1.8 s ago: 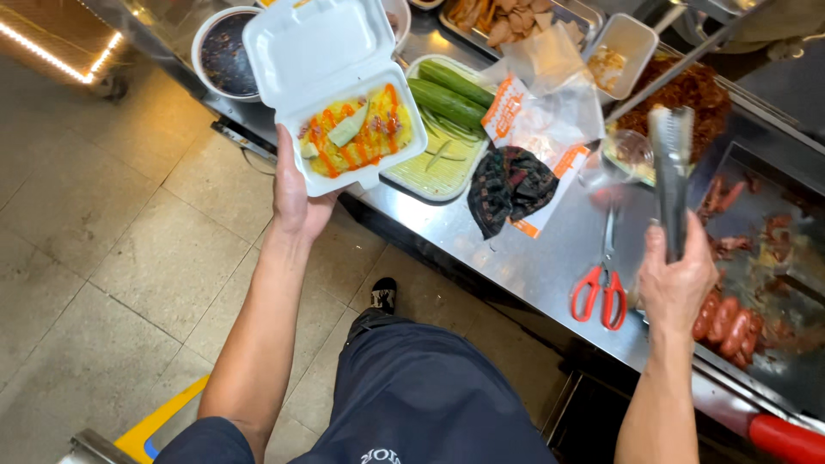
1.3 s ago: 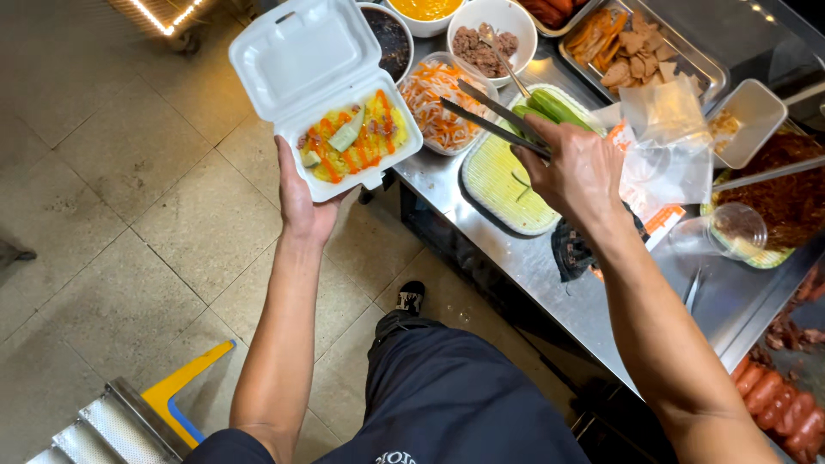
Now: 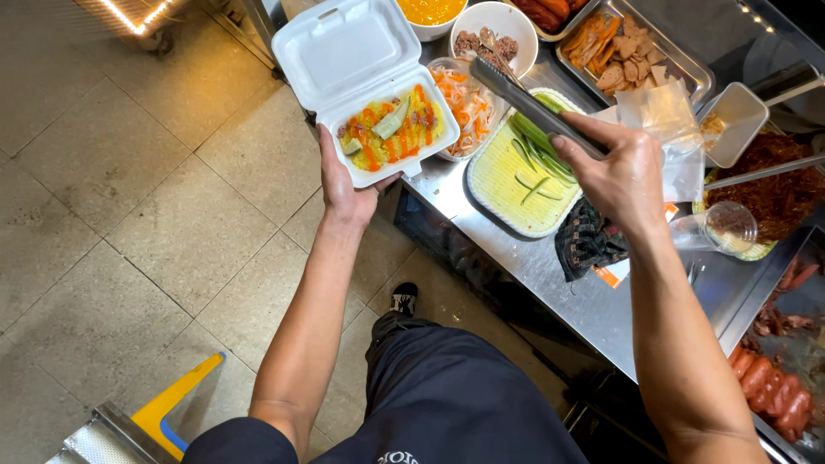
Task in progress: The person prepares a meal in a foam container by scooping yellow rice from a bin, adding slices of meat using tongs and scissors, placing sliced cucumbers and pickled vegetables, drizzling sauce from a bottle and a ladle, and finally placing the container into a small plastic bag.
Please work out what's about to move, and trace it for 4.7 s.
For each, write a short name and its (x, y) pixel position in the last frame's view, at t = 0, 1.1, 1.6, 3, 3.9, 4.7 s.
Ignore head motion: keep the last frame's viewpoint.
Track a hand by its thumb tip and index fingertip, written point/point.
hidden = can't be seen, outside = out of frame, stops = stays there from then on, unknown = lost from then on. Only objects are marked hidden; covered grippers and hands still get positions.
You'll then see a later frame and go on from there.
white foam clamshell container: (366, 93) (544, 90) (573, 77) outside (800, 345) (704, 351)
metal tongs: (535, 111) (653, 179) (702, 104) (624, 74) outside outside
bunch of pickled carrot and radish shreds: (472, 90) (536, 135) (561, 121) (526, 40) (731, 360) (653, 365)
slice of pink pork roll: hidden hidden hidden (493, 43) (716, 338) (640, 349)
left hand: (319, 128)/(356, 111) (477, 121)/(515, 111) (498, 107)/(532, 97) (445, 31)/(476, 25) (710, 299)/(728, 314) (641, 312)/(649, 322)
right hand: (550, 140)/(563, 108) (663, 228)/(685, 192) (695, 131)/(717, 115) (625, 101)/(637, 94) outside outside

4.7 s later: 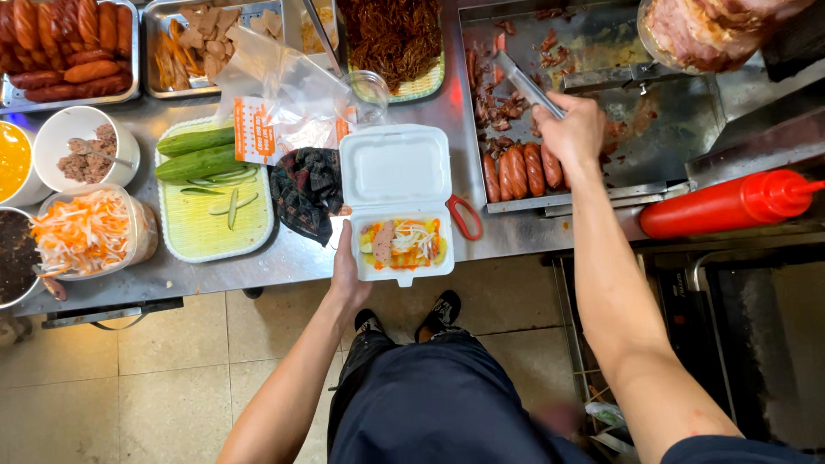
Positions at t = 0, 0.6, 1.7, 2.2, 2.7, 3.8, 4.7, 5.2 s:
white foam clamshell container: (397, 206) (386, 193) (368, 187) (368, 187) (368, 187) (368, 187) (345, 185) (286, 180)
metal tongs: (528, 86) (450, 214) (533, 161) (533, 161) (533, 161) (533, 161) (533, 161) (532, 151)
red-handled scissors: (463, 217) (463, 217) (463, 217) (476, 225) (431, 255) (457, 240) (452, 192) (451, 222)
thin red sausage strip: (500, 45) (388, 189) (373, 194) (371, 185) (393, 201) hidden hidden hidden
bunch of pickled carrot and radish shreds: (411, 238) (406, 222) (397, 219) (397, 219) hidden hidden hidden hidden
slice of pink pork roll: (383, 242) (381, 221) (367, 220) (367, 220) hidden hidden (337, 214) (287, 216)
left hand: (346, 222)/(379, 213) (350, 214)/(359, 218) (354, 196)/(357, 193) (348, 190)/(352, 188) (377, 199)/(378, 201) (360, 200)/(350, 193) (306, 204)/(343, 195) (253, 209)/(291, 191)
right hand: (538, 109)/(548, 93) (481, 235)/(483, 209) (510, 193)/(517, 179) (463, 239)/(472, 227) (422, 266)/(408, 270) (438, 253)/(438, 251) (445, 220)/(473, 192) (546, 176)/(571, 157)

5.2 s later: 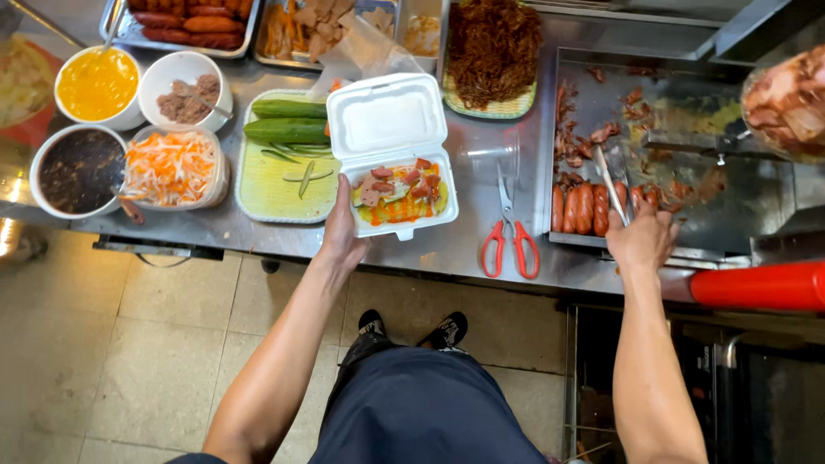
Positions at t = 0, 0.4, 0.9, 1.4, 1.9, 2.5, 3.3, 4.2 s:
white foam clamshell container: (392, 156) (406, 156) (474, 165) (515, 142) (530, 124) (514, 120) (485, 134) (135, 88)
metal tongs: (614, 186) (616, 186) (631, 187) (653, 153) (636, 167) (620, 145) (574, 164) outside
slice of pink pork roll: (371, 192) (384, 194) (446, 201) (483, 176) (502, 157) (481, 156) (460, 178) (173, 134)
bunch of grilled meat pieces: hidden hidden hidden (611, 133) (552, 143) (510, 151) (484, 172) (203, 114)
left hand: (343, 177)/(377, 171) (354, 178)/(388, 172) (417, 185)/(448, 179) (455, 161)/(489, 162) (473, 137)/(504, 144) (452, 138)/(484, 142) (426, 156)/(463, 157) (134, 129)/(188, 110)
right hand: (612, 215)/(640, 202) (617, 215)/(641, 208) (630, 223)/(650, 219) (640, 179)/(645, 173) (642, 212)/(646, 186) (616, 175)/(629, 155) (593, 203)/(599, 171) outside

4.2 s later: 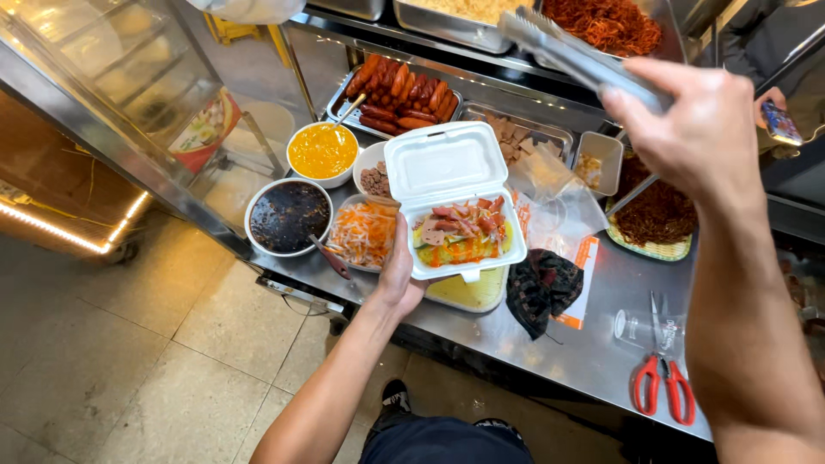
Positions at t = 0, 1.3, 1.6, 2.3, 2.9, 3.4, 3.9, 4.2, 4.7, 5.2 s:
white foam clamshell container: (455, 201) (435, 160) (434, 158) (440, 165) (440, 164) (445, 154) (427, 163) (443, 169) (476, 209) (489, 224)
metal tongs: (583, 62) (518, 7) (530, 69) (553, 200) (562, 184) (589, 117) (622, 31) (528, 212) (569, 234) (572, 283)
slice of pink pork roll: (432, 232) (416, 196) (415, 194) (424, 202) (421, 204) (426, 194) (411, 202) (430, 204) (452, 245) (459, 261)
bunch of grilled meat pieces: (459, 222) (443, 183) (443, 179) hidden hidden hidden hidden hidden hidden hidden
clump of pale shredded meat floss: hidden hidden hidden (450, 187) (462, 196) (466, 183) (450, 189) (467, 191) (490, 248) (492, 271)
left hand: (400, 217)/(439, 211) (383, 178)/(428, 171) (382, 176)/(427, 170) (387, 183)/(434, 179) (387, 184)/(433, 180) (390, 173)/(438, 167) (377, 185)/(422, 179) (394, 186)/(439, 183) (421, 220)/(460, 220) (431, 229)/(472, 235)
right hand: (612, 100)/(627, 69) (541, 12)/(571, 5) (597, 10)/outside (580, 226)/(584, 198) (591, 212)/(595, 184) unknown

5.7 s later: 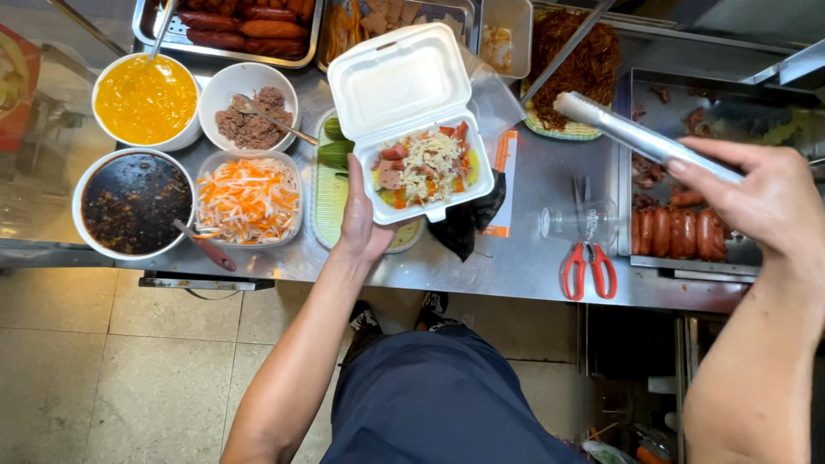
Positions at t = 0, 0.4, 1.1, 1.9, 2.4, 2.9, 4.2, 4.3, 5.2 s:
white foam clamshell container: (410, 126) (433, 113) (435, 110) (431, 109) (435, 112) (455, 108) (367, 143) (305, 171) (130, 314)
metal tongs: (644, 138) (569, 43) (536, 25) (533, 44) (534, 44) (561, 36) (535, 121) (468, 159) (381, 233)
sauce ladle with brown handle: (204, 245) (204, 245) (204, 245) (204, 245) (204, 245) (204, 245) (204, 245) (204, 245) (204, 208)
slice of pink pork roll: (389, 175) (418, 163) (426, 161) (425, 162) (427, 164) (445, 154) (362, 192) (303, 223) (160, 353)
clump of pale shredded meat floss: (431, 164) (455, 146) (460, 141) (458, 143) (459, 143) (477, 137) (402, 171) (341, 195) (190, 315)
left hand: (351, 156)/(397, 145) (378, 149)/(424, 139) (388, 150)/(428, 136) (387, 152)/(427, 136) (389, 154)/(427, 140) (409, 145)/(446, 128) (318, 195)/(359, 158) (256, 234)/(301, 186) (105, 395)/(133, 329)
right hand: (673, 173)/(681, 146) (587, 58)/(593, 31) (540, 46)/(541, 17) (545, 40)/(545, 7) (545, 61)/(547, 40) (568, 53)/(567, 33) (553, 166)/(554, 137) (492, 184)/(496, 160) (226, 217)/(232, 195)

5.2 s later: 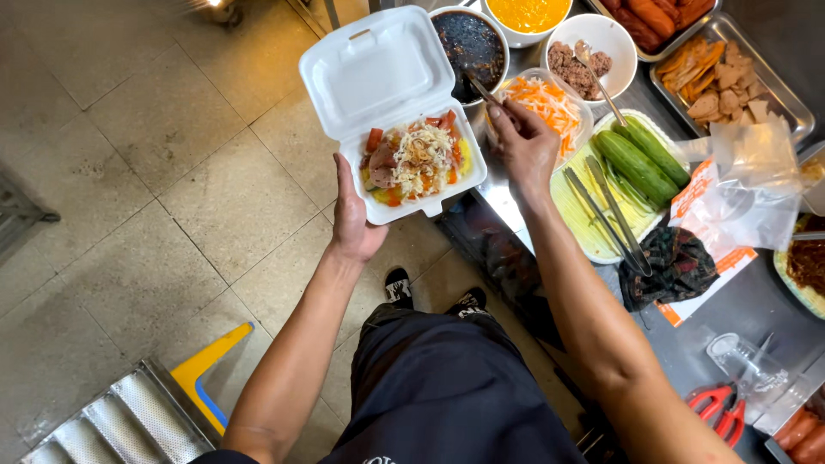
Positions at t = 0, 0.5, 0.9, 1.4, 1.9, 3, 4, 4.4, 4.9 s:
white foam clamshell container: (393, 119) (391, 122) (397, 119) (411, 112) (401, 126) (383, 102) (596, 250) (698, 375) (705, 389)
sauce ladle with brown handle: (485, 93) (528, 45) (557, 33) (569, 107) (585, 70) (598, 58) (489, 121) stops
slice of pink pork roll: (382, 162) (392, 173) (405, 167) (424, 149) (404, 167) (387, 136) (531, 259) hidden hidden
clump of pale shredded meat floss: (423, 156) (430, 161) (442, 153) (467, 141) (449, 144) (431, 115) (570, 297) hidden hidden
left hand: (338, 156)/(376, 131) (351, 172)/(383, 141) (364, 177)/(389, 144) (377, 161)/(406, 122) (352, 179)/(379, 132) (338, 158)/(362, 117) (527, 206)/(565, 233) (671, 274)/(698, 307) (695, 376)/(694, 371)
right hand: (494, 112)/(504, 101) (587, 58)/(587, 46) (657, 39)/(641, 36) (728, 110)/(706, 118) (787, 138)/(744, 126) (734, 98)/(711, 94) (670, 210)/(637, 201) (744, 367)/(713, 332) (732, 410)/(761, 378)

